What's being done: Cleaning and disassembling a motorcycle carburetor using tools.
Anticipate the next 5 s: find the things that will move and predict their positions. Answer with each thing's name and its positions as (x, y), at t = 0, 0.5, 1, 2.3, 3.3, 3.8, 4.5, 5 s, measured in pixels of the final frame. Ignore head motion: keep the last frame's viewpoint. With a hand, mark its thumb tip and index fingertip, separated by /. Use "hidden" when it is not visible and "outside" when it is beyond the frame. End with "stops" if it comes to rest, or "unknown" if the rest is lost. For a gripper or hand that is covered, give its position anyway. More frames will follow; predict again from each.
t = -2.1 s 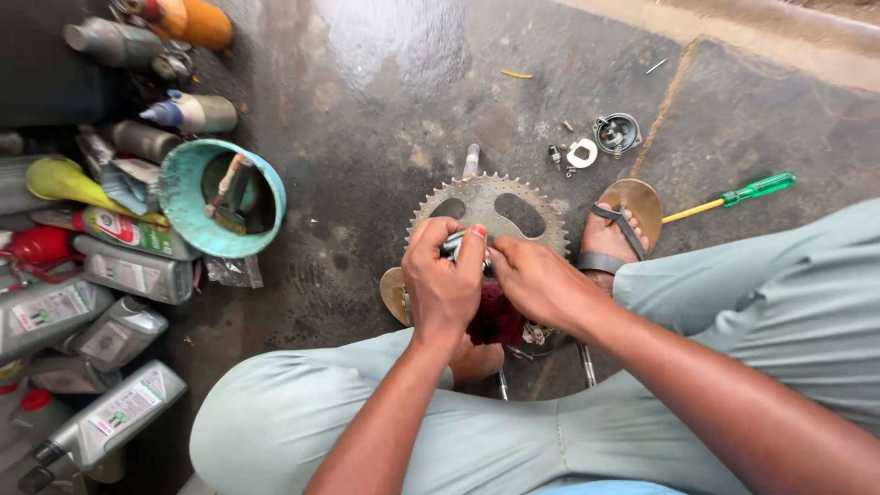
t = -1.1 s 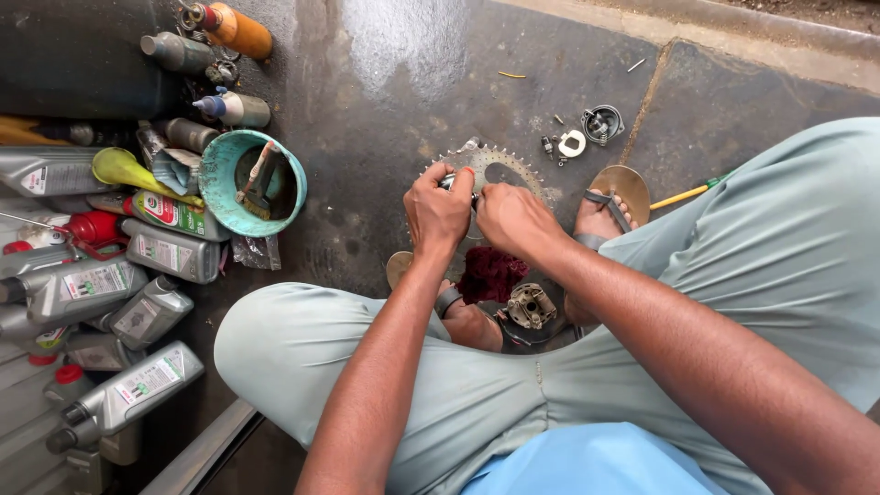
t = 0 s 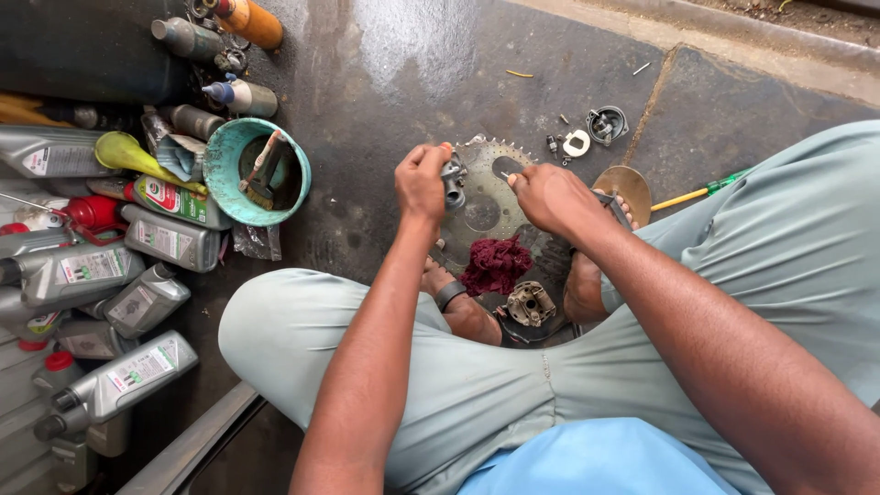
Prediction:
grey metal carburetor body: (451, 179) (444, 185) (447, 182) (515, 183) (401, 166) (407, 167) (410, 164) (413, 162)
small green-handled screwdriver with steel shaft: (506, 176) (501, 169) (500, 167) (498, 135) (496, 173) (498, 170) (533, 153) (545, 119)
left hand: (447, 149)/(448, 164) (422, 148)/(459, 146) (423, 149)/(454, 150) (533, 198)/(518, 175) (350, 153)/(384, 138) (355, 151)/(389, 140) (363, 148)/(392, 136) (368, 147)/(397, 134)
right hand: (517, 175)/(527, 190) (506, 177)/(514, 181) (504, 175)/(510, 176) (503, 142)/(485, 156) (499, 138)/(472, 157) (498, 136)/(471, 152) (523, 147)/(486, 118) (512, 124)/(486, 135)

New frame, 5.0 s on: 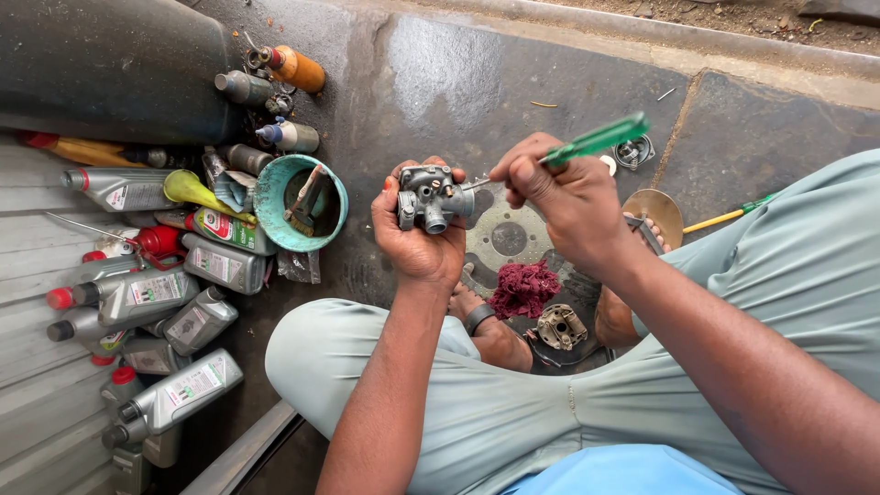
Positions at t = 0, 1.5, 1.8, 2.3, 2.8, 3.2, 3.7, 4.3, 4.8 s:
grey metal carburetor body: (432, 197) (400, 187) (415, 188) (453, 203) (442, 198) (445, 200) (446, 196) (449, 199) (437, 196)
small green-handled screwdriver with steel shaft: (555, 157) (463, 207) (469, 206) (486, 181) (568, 150) (512, 221) (481, 240) (499, 205) (527, 169)
left hand: (389, 184)/(416, 171) (353, 183)/(379, 162) (369, 182)/(396, 164) (408, 188)/(433, 174) (399, 182)/(427, 173) (405, 182)/(436, 171) (406, 181)/(433, 172) (411, 183)/(437, 170) (397, 179)/(425, 169)
right hand: (523, 163)/(500, 172) (477, 231)/(478, 238) (479, 226)/(479, 232) (501, 186)/(493, 198) (560, 160)/(554, 133) (493, 228)/(505, 205) (475, 259)/(474, 234) (478, 220)/(483, 192) (515, 177)/(515, 165)

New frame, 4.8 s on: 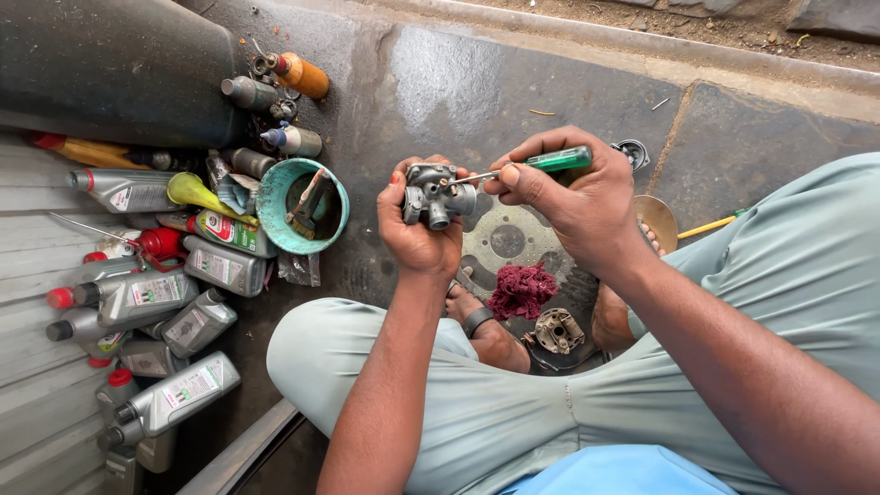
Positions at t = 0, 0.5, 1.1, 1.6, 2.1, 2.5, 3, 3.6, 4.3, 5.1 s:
grey metal carburetor body: (436, 195) (433, 197) (432, 197) (409, 191) (411, 199) (416, 199) (424, 202) (442, 204) (424, 200) (521, 216)
small green-handled screwdriver with steel shaft: (523, 166) (495, 221) (480, 225) (499, 183) (501, 200) (487, 214) (479, 216) (468, 214) (478, 196) (504, 176)
left hand: (397, 178)/(424, 168) (390, 181)/(419, 171) (392, 181)/(421, 173) (383, 183)/(390, 170) (363, 184)/(391, 172) (371, 184)/(399, 173) (383, 190)/(406, 174) (439, 199)/(440, 186) (378, 179)/(405, 171) (539, 240)/(523, 224)
right hand: (511, 175)/(511, 163) (482, 229)/(485, 203) (464, 236)/(464, 210) (508, 179)/(497, 178) (517, 197)/(490, 183) (483, 230)/(479, 208) (471, 230)/(468, 209) (473, 220)/(477, 228) (490, 205)/(485, 220) (511, 192)/(495, 207)

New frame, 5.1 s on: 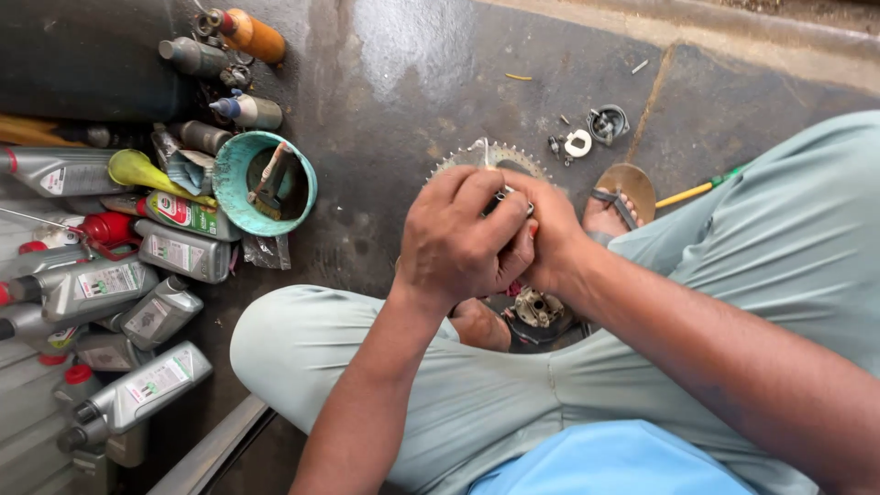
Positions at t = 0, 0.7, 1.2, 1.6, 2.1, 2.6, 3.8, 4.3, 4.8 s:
grey metal carburetor body: (506, 201) (416, 200) (423, 195) (425, 200) (449, 207) (465, 199) (469, 181) (461, 178) (450, 187)
small green-handled screwdriver with steel shaft: (487, 158) (489, 155) (477, 208) (472, 206) (474, 204) (476, 196) hidden (500, 181) (510, 180)
left hand: (526, 226)/(509, 210) (372, 179)/(409, 161) (379, 169)/(417, 159) (396, 180)/(420, 164) (430, 186)/(446, 175) (444, 177)/(461, 170) (469, 167)/(470, 158) (454, 156)/(457, 149) (427, 155)/(463, 154)
right hand: (494, 175)/(478, 191) (492, 164)/(474, 160) (473, 218)/(469, 196) (482, 220)/(479, 205) (477, 216)/(472, 201) (490, 210)/(488, 196) (499, 189)/(487, 178) (515, 184)/(511, 178) (521, 179)/(519, 175)

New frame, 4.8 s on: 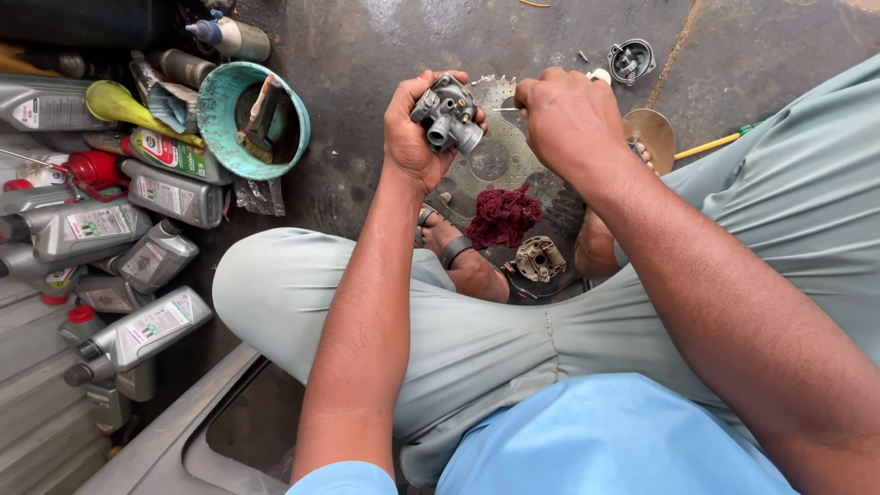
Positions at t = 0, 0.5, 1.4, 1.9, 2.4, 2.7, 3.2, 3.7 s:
grey metal carburetor body: (448, 114) (451, 120) (452, 119) (454, 115) (454, 120) (465, 121) (471, 122) (493, 105)
small green-handled screwdriver with steel shaft: (514, 109) (511, 114) (477, 119) (474, 117) (484, 122) (495, 125) (535, 64) (538, 48)
left hand: (422, 75)/(462, 76) (427, 83)/(468, 83) (429, 83)/(463, 81) (439, 82)/(469, 82) (437, 82)/(454, 89) (451, 89)/(467, 96) (513, 124)/(501, 80) (507, 121)/(496, 77)
right hand: (527, 107)/(525, 104) (521, 111)/(524, 102) (491, 117)/(486, 112) (489, 116)/(480, 121) (484, 129)/(481, 139) (503, 131)/(501, 143) (540, 80)/(542, 71) (550, 63)/(552, 55)

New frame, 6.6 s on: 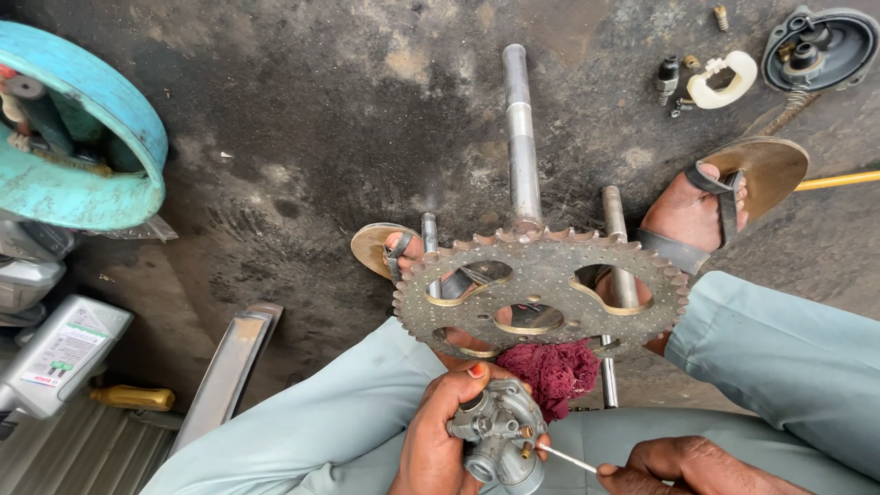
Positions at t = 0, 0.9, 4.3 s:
grey metal carburetor body: (498, 433) (498, 442) (461, 240)
small green-handled screwdriver with steel shaft: (584, 465) (552, 450) (525, 79)
left hand: (475, 370)/(516, 387) (475, 381)/(516, 395) (401, 243)/(406, 164)
right hand: (813, 455)/(792, 434) outside/(568, 470) (631, 72)/(579, 61)

